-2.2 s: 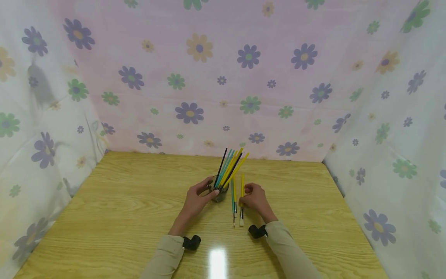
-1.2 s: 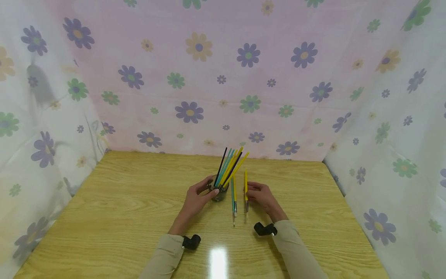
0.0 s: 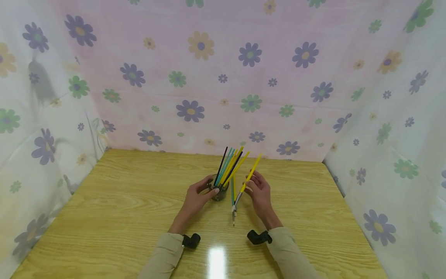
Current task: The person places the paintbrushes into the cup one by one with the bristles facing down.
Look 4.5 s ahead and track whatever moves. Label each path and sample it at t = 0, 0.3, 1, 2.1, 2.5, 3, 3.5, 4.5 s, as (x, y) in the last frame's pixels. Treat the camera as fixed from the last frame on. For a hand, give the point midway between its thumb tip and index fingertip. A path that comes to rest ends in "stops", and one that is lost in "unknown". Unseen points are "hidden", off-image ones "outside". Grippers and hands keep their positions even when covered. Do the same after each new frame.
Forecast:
yellow wide paintbrush: (247, 183) (250, 176) (249, 168) (237, 172) stops
right hand: (244, 176) (247, 171) (245, 166) (232, 172) (229, 173) (227, 172) (226, 174) (234, 177)

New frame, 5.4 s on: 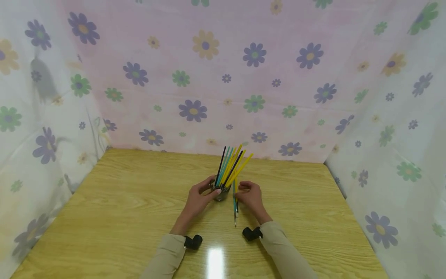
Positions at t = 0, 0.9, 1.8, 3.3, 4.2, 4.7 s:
yellow paintbrush: (237, 196) (239, 195) (241, 195) (246, 190) (249, 186) (250, 184)
right hand: (232, 189) (233, 191) (236, 192) (242, 187) (244, 183) (245, 181)

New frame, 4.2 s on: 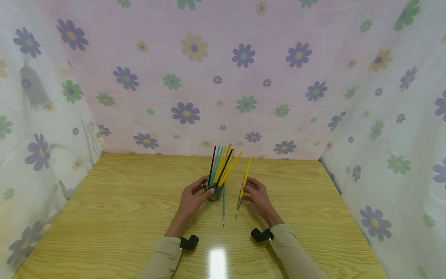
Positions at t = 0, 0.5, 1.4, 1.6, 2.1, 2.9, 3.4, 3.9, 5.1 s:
yellow paintbrush: (244, 186) (245, 184) (243, 171) (240, 168) (231, 170) stops
right hand: (239, 183) (240, 180) (236, 171) (232, 168) (223, 173) (220, 176) (221, 178) (225, 184) (222, 193)

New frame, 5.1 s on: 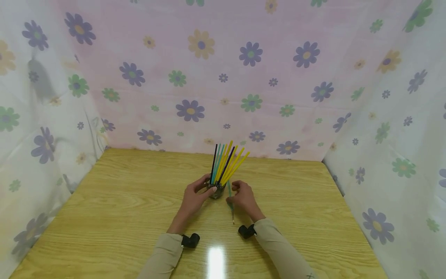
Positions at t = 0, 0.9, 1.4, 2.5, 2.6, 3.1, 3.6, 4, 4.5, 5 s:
teal thin paintbrush: (231, 201) (236, 201) (238, 195) (241, 185) (242, 181) (244, 171) (235, 171) (231, 172) stops
right hand: (224, 192) (231, 191) (233, 188) (239, 177) (240, 175) (240, 168) (229, 169) (224, 171) (225, 173) (226, 174)

